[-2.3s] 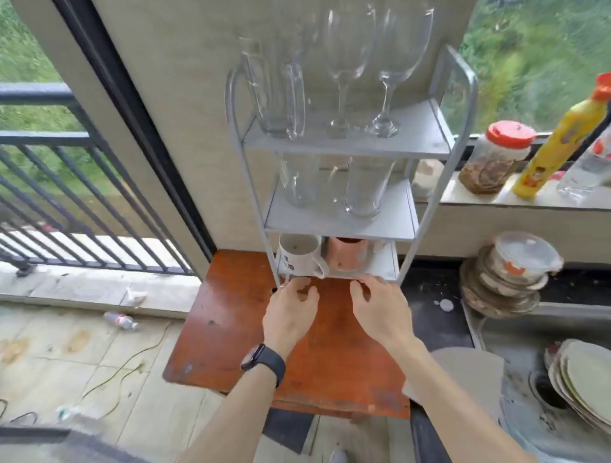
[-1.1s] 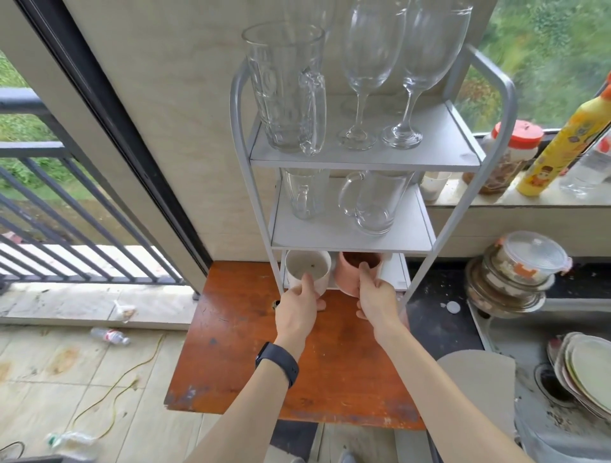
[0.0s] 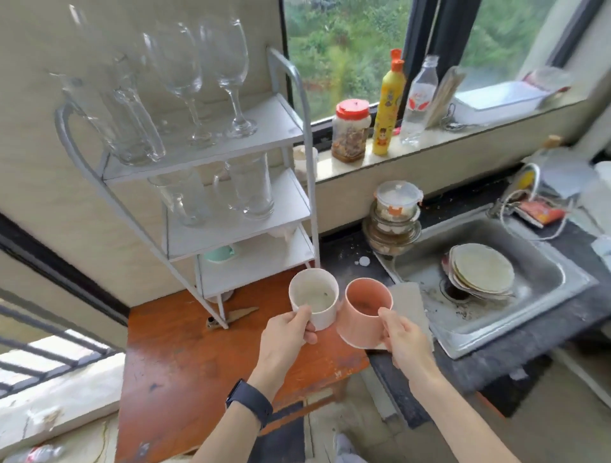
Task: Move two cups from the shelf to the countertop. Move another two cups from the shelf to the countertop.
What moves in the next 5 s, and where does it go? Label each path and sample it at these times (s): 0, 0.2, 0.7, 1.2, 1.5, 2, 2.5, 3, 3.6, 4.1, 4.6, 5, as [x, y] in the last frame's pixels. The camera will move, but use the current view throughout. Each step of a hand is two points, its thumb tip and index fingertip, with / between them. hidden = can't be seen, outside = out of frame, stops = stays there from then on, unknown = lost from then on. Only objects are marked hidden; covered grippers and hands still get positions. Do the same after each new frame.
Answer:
white mug with dark print: [314, 297] [405, 317] outside outside outside outside outside outside outside outside outside outside
pink mug: [365, 311] [461, 349] outside outside outside outside outside outside outside outside hidden hidden
left hand: [303, 306]/[316, 327] [389, 320]/[395, 352] outside outside outside outside outside outside outside outside outside outside
right hand: [382, 307]/[377, 333] [485, 354]/[464, 371] outside outside outside outside outside unknown

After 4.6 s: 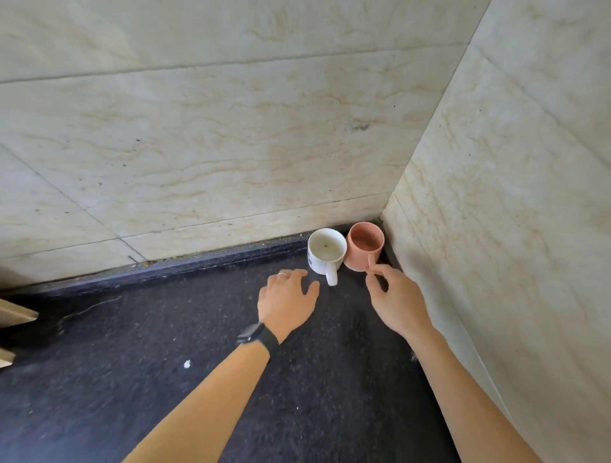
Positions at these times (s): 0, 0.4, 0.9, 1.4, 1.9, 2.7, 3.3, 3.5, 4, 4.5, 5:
left hand: [316, 281]/[305, 273] [150, 346]/[146, 309] unknown
right hand: [368, 275]/[368, 270] [279, 327]/[271, 308] unknown

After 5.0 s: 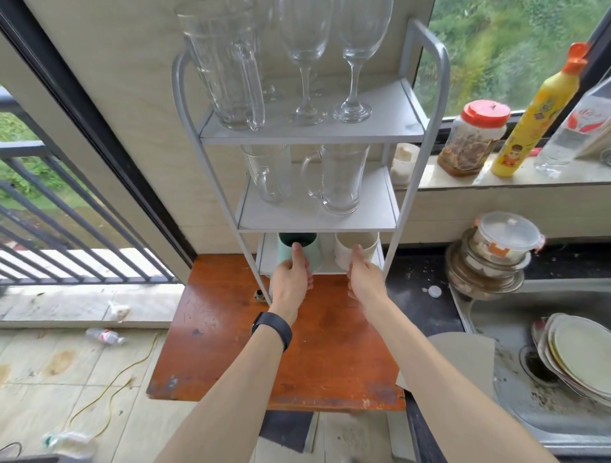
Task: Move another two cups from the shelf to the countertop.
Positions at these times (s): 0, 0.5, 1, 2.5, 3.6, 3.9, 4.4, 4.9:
mint green mug: [298, 248] [306, 281] [449, 392] hidden hidden hidden hidden hidden
cream mug with colorful print: [356, 247] [357, 275] [534, 448] hidden hidden hidden hidden hidden
left hand: [296, 242]/[310, 265] [295, 292]/[307, 302] [437, 398]/[447, 428] unknown
right hand: [357, 244]/[348, 266] [366, 286]/[363, 314] outside unknown

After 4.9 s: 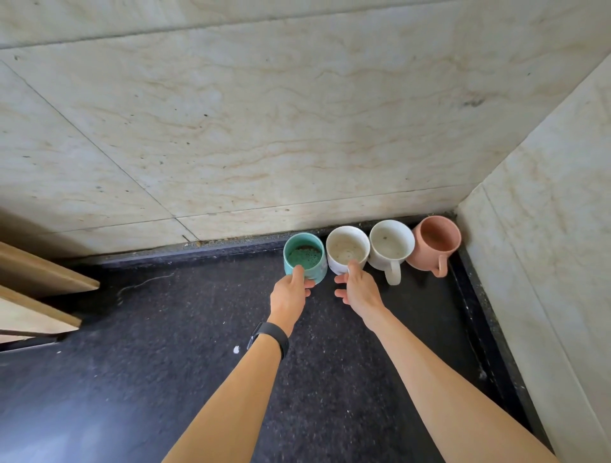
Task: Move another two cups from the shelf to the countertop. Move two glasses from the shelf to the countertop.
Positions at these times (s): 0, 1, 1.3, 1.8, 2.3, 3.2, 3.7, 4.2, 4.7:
left hand: [297, 268]/[312, 279] [304, 265]/[301, 285] [296, 322]/[287, 301] outside unknown
right hand: [353, 261]/[337, 274] [355, 280]/[359, 283] [365, 329]/[363, 315] outside unknown

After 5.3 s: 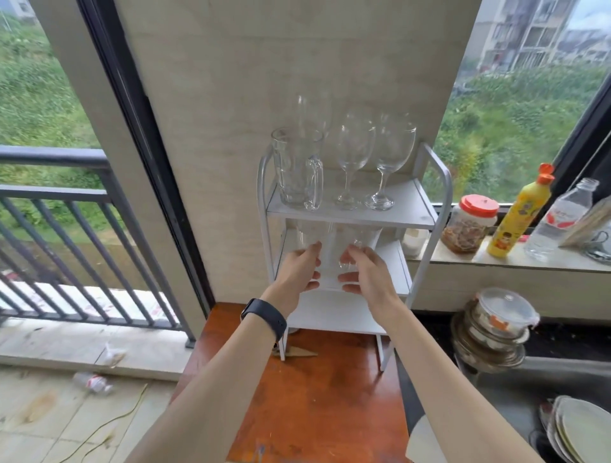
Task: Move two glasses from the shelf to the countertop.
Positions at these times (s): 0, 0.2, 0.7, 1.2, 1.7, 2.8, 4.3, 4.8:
ribbed clear glass: [311, 241] [310, 241] [323, 256] [424, 329] outside hidden hidden hidden
clear glass mug with handle: [357, 248] [355, 255] [364, 268] [476, 345] outside hidden hidden hidden
left hand: [317, 241]/[322, 257] [317, 238]/[325, 260] [318, 254]/[322, 278] [424, 329]/[423, 374] outside unknown
right hand: [351, 245]/[344, 257] [367, 231]/[360, 265] [380, 259]/[373, 292] [516, 355]/[499, 400] unknown

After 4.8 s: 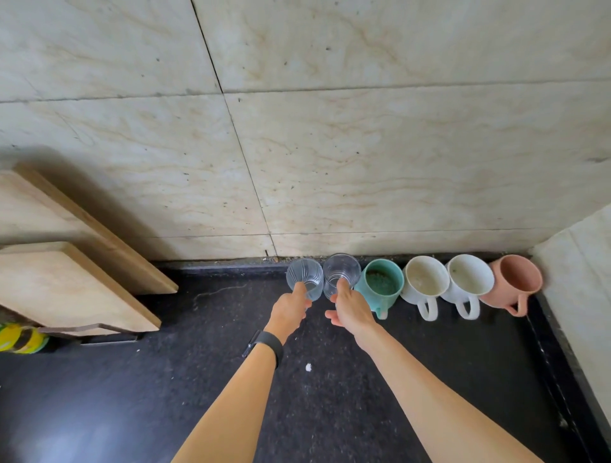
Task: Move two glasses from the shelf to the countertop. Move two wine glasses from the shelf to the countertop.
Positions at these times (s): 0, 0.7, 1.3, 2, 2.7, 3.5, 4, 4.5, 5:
ribbed clear glass: [305, 278] [306, 276] [315, 335] hidden hidden hidden hidden hidden hidden
clear glass mug with handle: [341, 275] [341, 277] [366, 355] hidden hidden hidden hidden hidden hidden
left hand: [300, 286]/[310, 305] [301, 286]/[300, 311] [284, 384]/[275, 336] unknown
right hand: [343, 280]/[333, 293] [340, 286]/[340, 299] [383, 395]/[369, 373] unknown

